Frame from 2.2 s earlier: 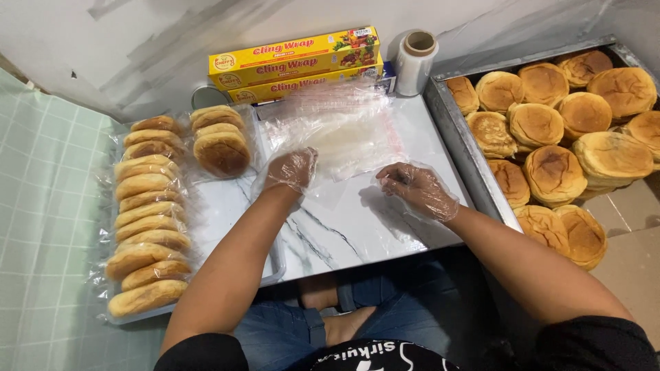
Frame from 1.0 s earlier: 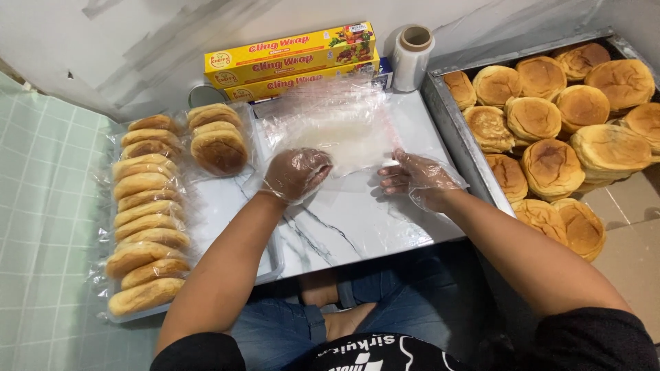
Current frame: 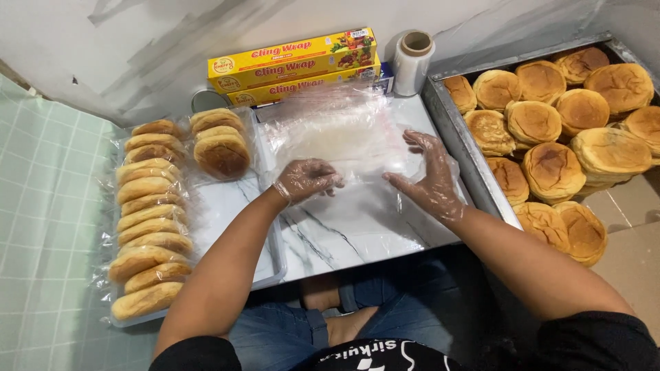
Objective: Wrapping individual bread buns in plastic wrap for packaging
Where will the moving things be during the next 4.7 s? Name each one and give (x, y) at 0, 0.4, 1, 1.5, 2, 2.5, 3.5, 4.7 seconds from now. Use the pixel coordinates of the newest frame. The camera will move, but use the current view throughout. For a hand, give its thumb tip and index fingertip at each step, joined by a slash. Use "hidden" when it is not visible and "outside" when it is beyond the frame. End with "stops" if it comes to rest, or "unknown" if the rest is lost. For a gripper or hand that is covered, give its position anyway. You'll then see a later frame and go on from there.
clear plastic bag: (361, 177) (355, 208) (350, 214) (346, 224) (342, 226) (347, 213) (360, 200) (344, 184)
left hand: (339, 178)/(338, 175) (352, 201)/(348, 201) (352, 204)/(349, 203) (356, 219)/(359, 211) (352, 192)/(356, 189) (383, 201)/(376, 203) (398, 217)/(407, 190) (340, 164)/(352, 147)
right hand: (383, 179)/(408, 133) (366, 206)/(368, 182) (367, 208)/(362, 189) (366, 211)/(361, 197) (368, 219)/(363, 198) (358, 219)/(361, 207) (362, 216)/(353, 179) (600, 202)/(633, 181)

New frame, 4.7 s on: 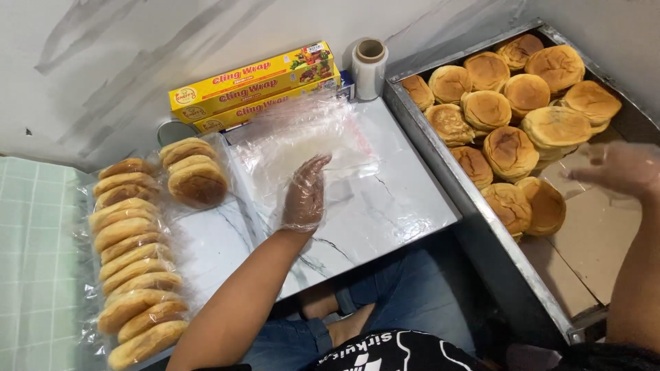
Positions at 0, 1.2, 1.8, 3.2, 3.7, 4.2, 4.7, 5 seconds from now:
round golden bread bun: (541, 204) (378, 217) (353, 181) (362, 182) (348, 195) (322, 169) (354, 183) (363, 198)
clear plastic bag: (325, 193) (324, 194) (346, 190) (360, 195) (349, 201) (328, 179) (354, 191) (364, 191)
left hand: (319, 175)/(327, 157) (319, 173)/(326, 156) (384, 225)/(397, 195) (339, 189)/(338, 182) (346, 206)/(343, 182) (327, 176)/(316, 156) (340, 186)/(340, 169) (330, 170)/(329, 160)
right hand: (557, 172)/(580, 148) (410, 217)/(396, 198) (370, 192)/(366, 179) (370, 208)/(371, 173) (368, 214)/(365, 204) (388, 206)/(387, 160) (388, 174)/(367, 167) (386, 175)/(370, 169)

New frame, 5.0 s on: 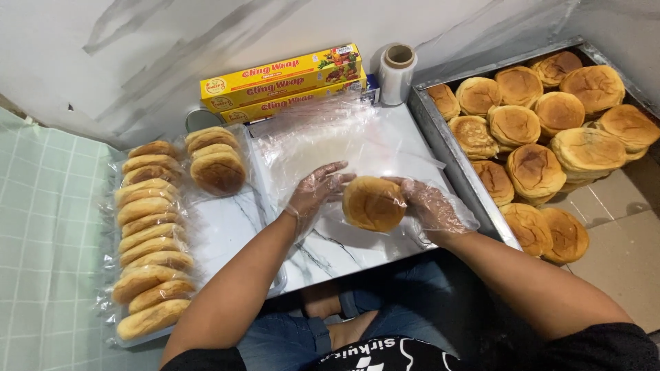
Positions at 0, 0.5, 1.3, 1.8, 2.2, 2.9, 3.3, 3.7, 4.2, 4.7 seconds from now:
round golden bread bun: (374, 203) (378, 199) (368, 202) (368, 206) (369, 211) (376, 198) (362, 196) (363, 223) (361, 244) (362, 209)
clear plastic bag: (376, 196) (376, 194) (368, 202) (368, 204) (369, 209) (373, 202) (360, 202) (360, 225) (358, 246) (361, 211)
left hand: (344, 171)/(344, 161) (347, 173)/(352, 177) (341, 178)/(333, 187) (350, 193)/(338, 198) (355, 204)/(343, 202) (337, 167)/(320, 157) (367, 204)/(364, 191) (363, 228)/(362, 224) (366, 249)/(355, 245) (364, 201)/(355, 211)
right hand: (400, 182)/(385, 175) (383, 180)/(381, 174) (405, 180)/(405, 180) (402, 191)/(409, 201) (400, 205)/(408, 205) (381, 207)/(380, 180) (358, 195)/(361, 176) (382, 207)/(381, 172) (371, 218)/(381, 171) (410, 171)/(405, 162)

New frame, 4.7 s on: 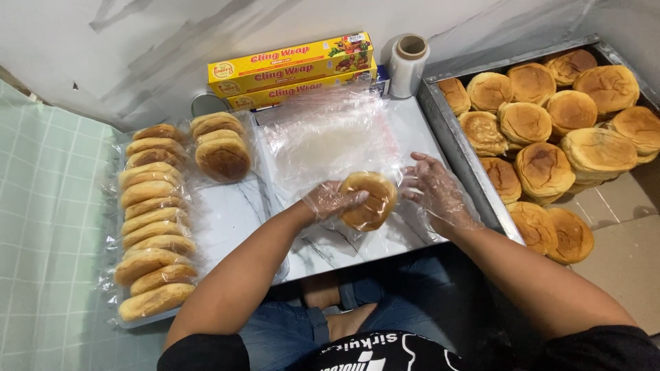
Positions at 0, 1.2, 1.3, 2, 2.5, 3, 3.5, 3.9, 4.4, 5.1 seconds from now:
round golden bread bun: (367, 201) (223, 186) (232, 192) (233, 177) (227, 171) stops
clear plastic bag: (366, 203) (223, 190) (233, 194) (235, 180) (230, 172) stops
clear plastic bag: hidden hidden hidden hidden hidden hidden (338, 147) (340, 151) (352, 162) (369, 185)
left hand: (370, 193)/(360, 203) (225, 195)/(207, 183) (236, 198)/(226, 183) (249, 191)/(232, 179) (240, 193)/(228, 186) (246, 179)/(231, 171) (329, 181)/(326, 166) (333, 182)/(328, 179) (332, 167)/(335, 162) (354, 172)/(340, 140)
right hand: (418, 165)/(413, 155) (369, 234)/(366, 229) (370, 235)/(367, 230) (371, 234)/(366, 230) (372, 237)/(367, 233) (373, 237)/(368, 232) (374, 236)/(368, 231) (375, 234)/(370, 230) (413, 161)/(380, 180) (401, 184)/(408, 158)

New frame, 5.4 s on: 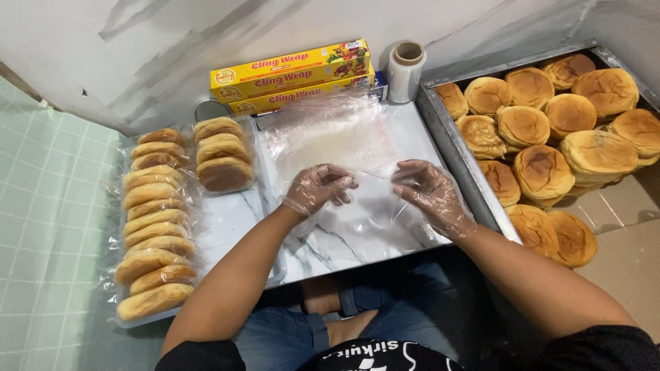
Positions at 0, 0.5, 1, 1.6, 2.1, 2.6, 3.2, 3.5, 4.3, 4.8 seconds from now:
clear plastic bag: (366, 204) (358, 219) (363, 231) (359, 233) (355, 227) (347, 223) (351, 212) (351, 210) (346, 199) (339, 192)
left hand: (350, 180)/(350, 175) (364, 204)/(363, 198) (361, 206)/(363, 197) (361, 202)/(363, 199) (363, 198)/(361, 200) (366, 201)/(361, 201) (369, 211)/(369, 207) (379, 233)/(380, 220) (343, 178)/(351, 160) (337, 180)/(343, 161)
right hand: (391, 190)/(398, 164) (375, 217)/(377, 174) (377, 214)/(371, 191) (376, 219)/(366, 180) (368, 231)/(368, 212) (364, 229)/(356, 206) (364, 230)/(354, 205) (364, 236)/(356, 204) (368, 223)/(357, 192) (588, 213)/(620, 199)

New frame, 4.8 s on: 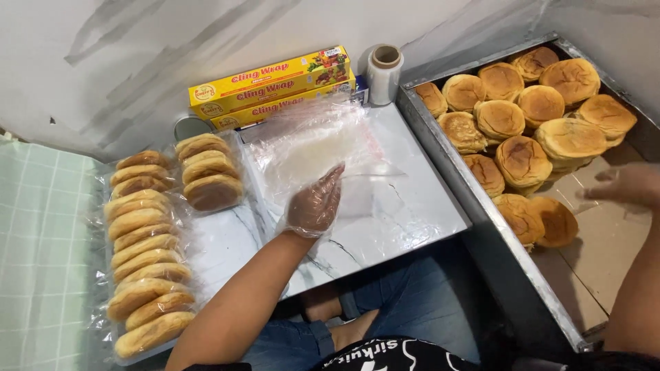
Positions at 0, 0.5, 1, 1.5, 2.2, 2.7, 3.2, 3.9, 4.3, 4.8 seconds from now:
round golden bread bun: (555, 221) (560, 225) (521, 190) (365, 217) (374, 184) (377, 174) (370, 184) (359, 203) (343, 186) (340, 179)
clear plastic bag: (338, 198) (336, 198) (337, 196) (344, 191) (359, 193) (366, 187) (364, 197) (355, 210) (348, 193) (344, 181)
left hand: (335, 186)/(339, 167) (335, 185)/(338, 169) (335, 185)/(339, 166) (342, 183)/(354, 167) (363, 207)/(377, 181) (349, 205)/(363, 183) (336, 174)/(336, 159) (357, 205)/(353, 188) (343, 186)/(334, 170) (337, 181)/(331, 163)
right hand: (570, 194)/(596, 179) (546, 224)/(564, 205) (524, 193)/(520, 158) (376, 209)/(368, 207) (382, 197)/(375, 182) (389, 182)/(381, 164) (385, 190)/(378, 166) (382, 203)/(375, 172) (408, 172)/(412, 146) (373, 213)/(362, 184)

